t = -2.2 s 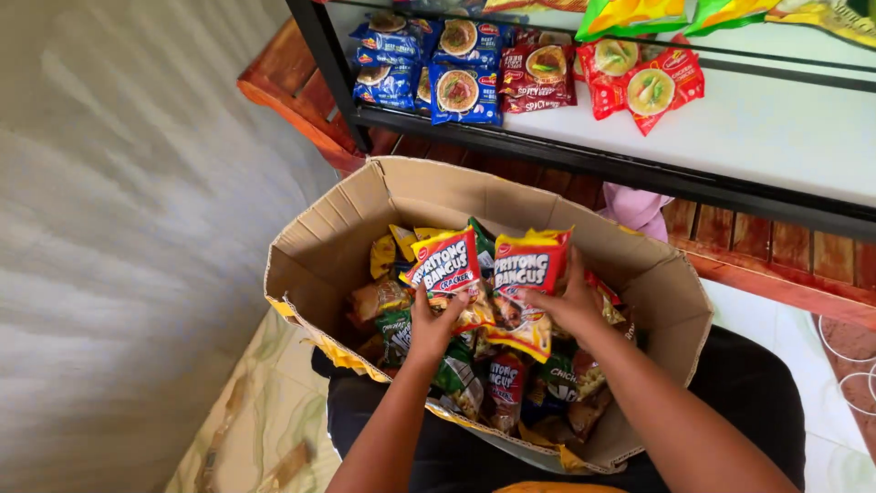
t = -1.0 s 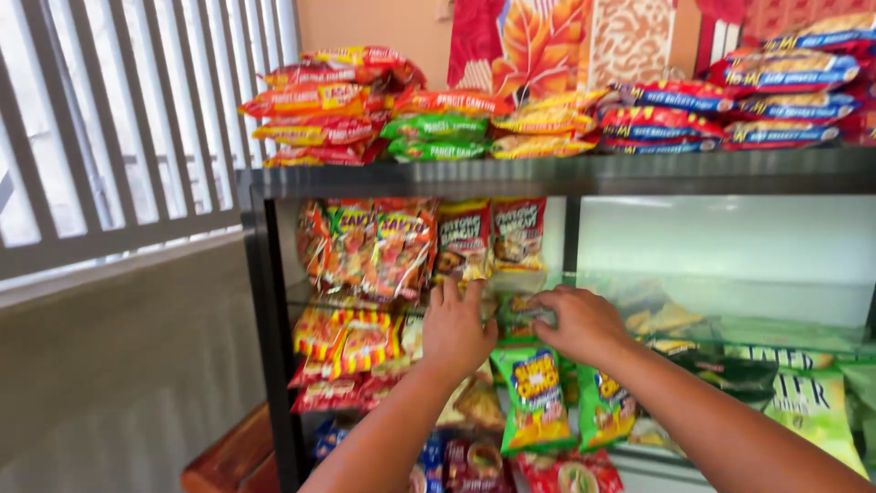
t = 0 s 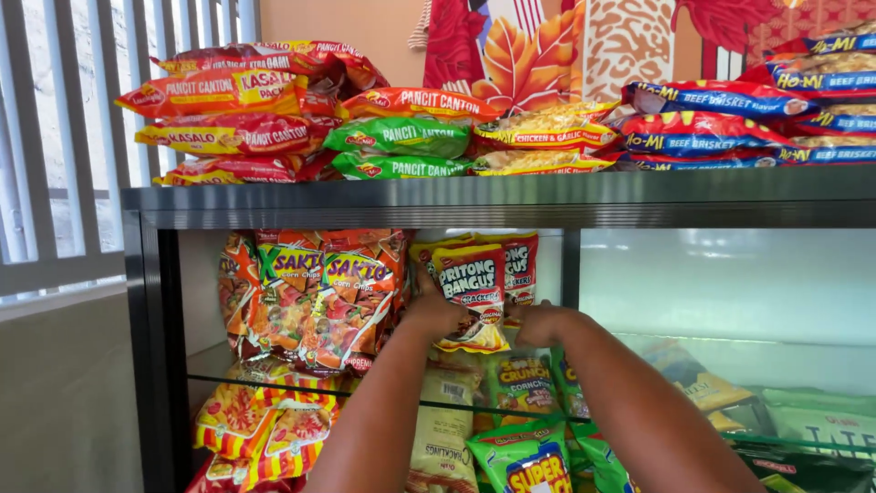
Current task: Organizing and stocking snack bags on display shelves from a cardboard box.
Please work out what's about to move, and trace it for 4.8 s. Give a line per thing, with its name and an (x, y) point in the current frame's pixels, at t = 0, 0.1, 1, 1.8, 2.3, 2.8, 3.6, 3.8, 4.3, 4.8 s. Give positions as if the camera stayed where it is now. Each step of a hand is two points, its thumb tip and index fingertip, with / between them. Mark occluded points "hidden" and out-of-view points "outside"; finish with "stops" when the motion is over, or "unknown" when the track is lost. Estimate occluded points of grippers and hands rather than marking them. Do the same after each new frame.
bunch of Pritong Bangus bags: (467, 292) (468, 296) (467, 314) outside outside outside hidden hidden hidden hidden
red and yellow Pritong Bangus bag: (517, 274) (520, 278) (520, 289) outside outside hidden hidden hidden hidden hidden
red and yellow Pritong Bangus bag: hidden hidden (442, 332) (442, 332) (442, 332) (442, 332) (420, 294) (426, 289) (438, 286) (415, 275)
bunch of orange Sakto bags: (326, 301) (326, 301) (326, 301) (326, 301) (326, 301) (326, 301) (308, 306) (316, 302) (331, 295) (330, 298)
left hand: (461, 313)/(411, 264) (466, 312)/(409, 269) (478, 328)/(448, 304) outside outside outside (349, 347)/(282, 269) (351, 345)/(284, 275) (359, 322)/(285, 279) (350, 318)/(299, 295)
right hand: (520, 347)/(505, 306) (522, 349)/(504, 306) (523, 359)/(509, 343) outside outside outside (471, 347)/(439, 302) (466, 341)/(430, 299) (439, 336)/(437, 309) (386, 314)/(392, 311)

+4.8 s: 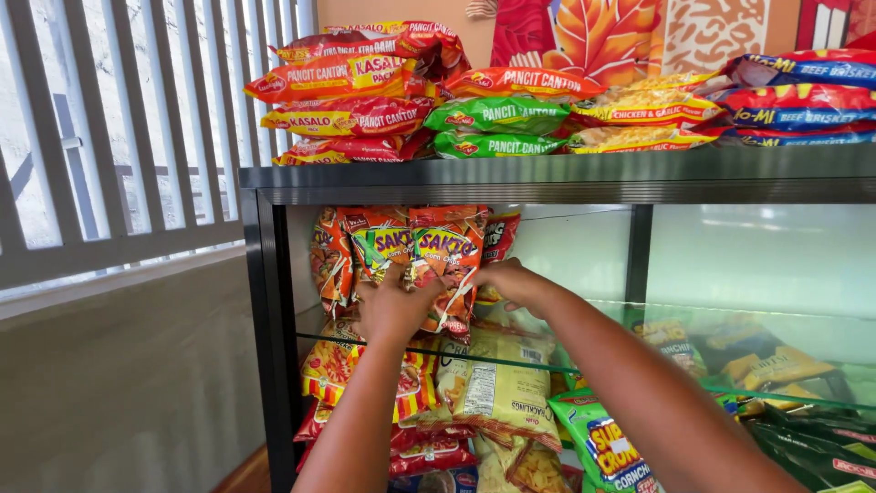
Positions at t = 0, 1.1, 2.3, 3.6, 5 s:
red and yellow Pritong Bangus bag: (498, 246) (569, 287) hidden hidden hidden
bunch of orange Sakto bags: (418, 267) (468, 354) outside hidden hidden
bunch of orange Sakto bags: hidden (353, 268) hidden (347, 259) (348, 247)
bunch of orange Sakto bags: hidden (513, 254) hidden (436, 260) (428, 242)
left hand: (449, 284)/(399, 264) (469, 391)/(430, 363) outside (392, 331)/(372, 263) (349, 283)/(356, 262)
right hand: (472, 281)/(472, 280) (542, 345)/(539, 326) outside (436, 312)/(437, 258) (421, 302)/(418, 258)

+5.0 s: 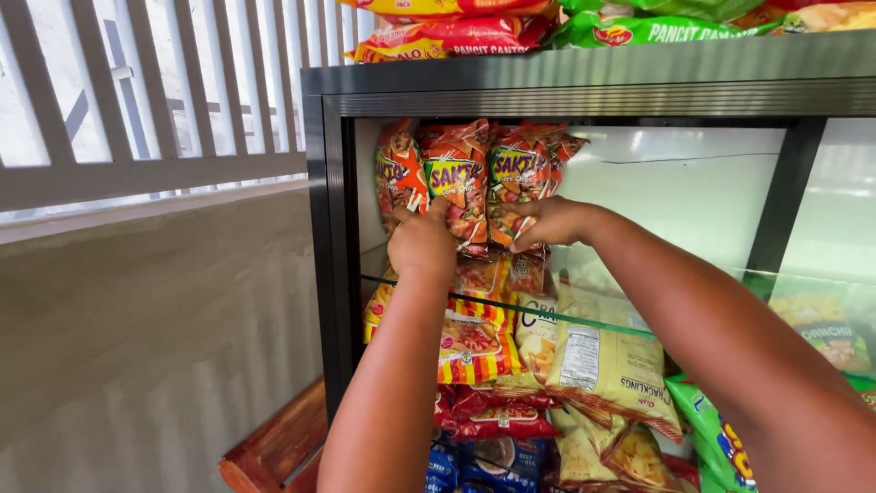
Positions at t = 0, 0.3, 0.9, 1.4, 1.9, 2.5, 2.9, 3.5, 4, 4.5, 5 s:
bunch of orange Sakto bags: (438, 181) (462, 181) (534, 269) outside outside outside hidden hidden hidden hidden hidden
bunch of orange Sakto bags: (527, 181) (544, 176) (684, 235) outside outside outside hidden hidden hidden hidden hidden
orange Sakto corn chips bag: hidden hidden (508, 141) hidden hidden hidden hidden hidden (455, 164) (470, 163) (469, 156)
orange Sakto corn chips bag: hidden hidden hidden hidden hidden hidden (503, 160) (473, 168) (528, 166) (552, 185) (596, 186)
left hand: (432, 224)/(439, 201) (439, 227)/(452, 209) (472, 336)/(472, 321) outside outside outside (510, 460)/(496, 400) (462, 216)/(416, 179) (461, 250)/(450, 212) (461, 241)/(463, 195) (489, 230)/(461, 192)
right hand: (513, 252)/(506, 201) (521, 242)/(513, 205) (631, 327)/(617, 280) outside outside outside outside (575, 275)/(557, 231) (528, 259)/(501, 203) (534, 258)/(509, 219) (587, 257)/(564, 229)

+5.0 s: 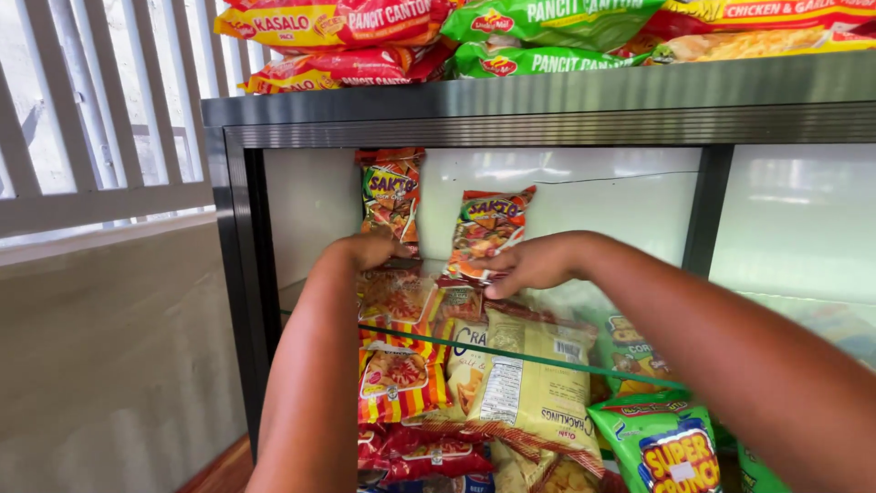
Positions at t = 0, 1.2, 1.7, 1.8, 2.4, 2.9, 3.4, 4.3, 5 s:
orange Sakto corn chips bag: (390, 201) (383, 255) outside outside outside outside hidden hidden hidden
orange Sakto corn chips bag: (487, 236) (596, 375) outside outside outside outside hidden hidden hidden
bunch of green Super Crunch bags: (677, 449) (677, 449) (677, 449) (677, 449) (677, 449) (677, 449) (677, 449) (651, 442) outside
left hand: (412, 271)/(391, 233) (389, 309)/(380, 311) outside outside outside outside outside/(761, 483) outside outside
right hand: (488, 301)/(474, 271) (606, 467)/(563, 405) outside outside outside outside outside outside outside

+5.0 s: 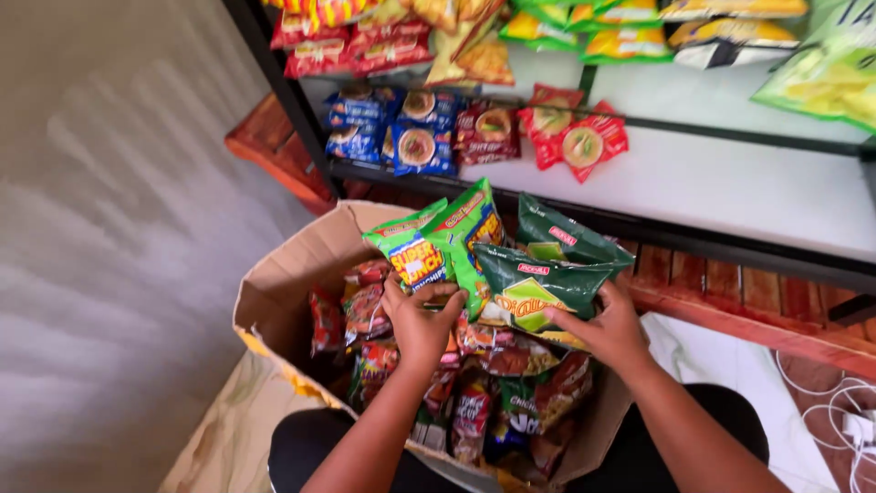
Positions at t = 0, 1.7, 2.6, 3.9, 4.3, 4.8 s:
bunch of green Super Crunch bags: (441, 252) hidden hidden hidden (405, 291) (405, 291)
bunch of dark green Piattos bags: (547, 281) hidden hidden (531, 316) stops
bunch of light green Tater Thins bags: (828, 68) (828, 68) outside (702, 223) (468, 325) (426, 346)
bunch of light green Tater Thins bags: outside outside outside outside (576, 331) (498, 367)
left hand: (461, 296)/(449, 288) (524, 276)/(517, 241) outside (735, 251)/(727, 150) (486, 334)/(454, 277) (440, 372)/(411, 318)
right hand: (550, 311)/(564, 277) (600, 307)/(611, 277) outside outside (572, 330)/(578, 293) (471, 363)/(463, 332)

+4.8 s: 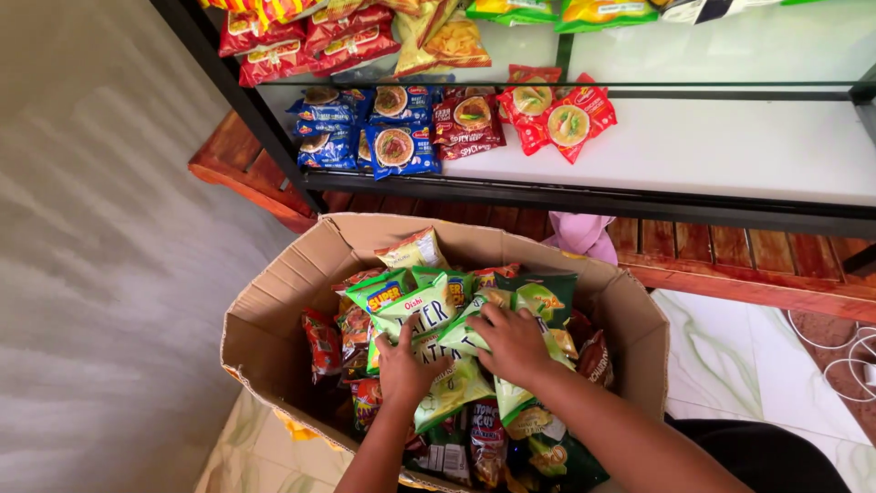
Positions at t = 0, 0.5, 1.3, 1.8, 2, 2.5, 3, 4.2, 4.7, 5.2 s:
bunch of light green Tater Thins bags: (431, 342) (424, 358) hidden hidden hidden hidden hidden (426, 360) (426, 360) hidden
bunch of light green Tater Thins bags: outside outside outside outside outside outside outside (480, 320) (461, 304) hidden
light green Tater Thins bag: outside outside outside outside outside outside outside (614, 319) (599, 328) hidden
left hand: (450, 366)/(413, 315) (432, 391)/(418, 342) outside outside outside outside outside (524, 363)/(471, 325) (462, 380)/(478, 330) (591, 276)/(565, 212)
right hand: (482, 353)/(470, 321) (472, 385)/(457, 360) outside outside outside outside outside (569, 348)/(583, 307) (550, 396)/(550, 349) (733, 158)/(772, 99)

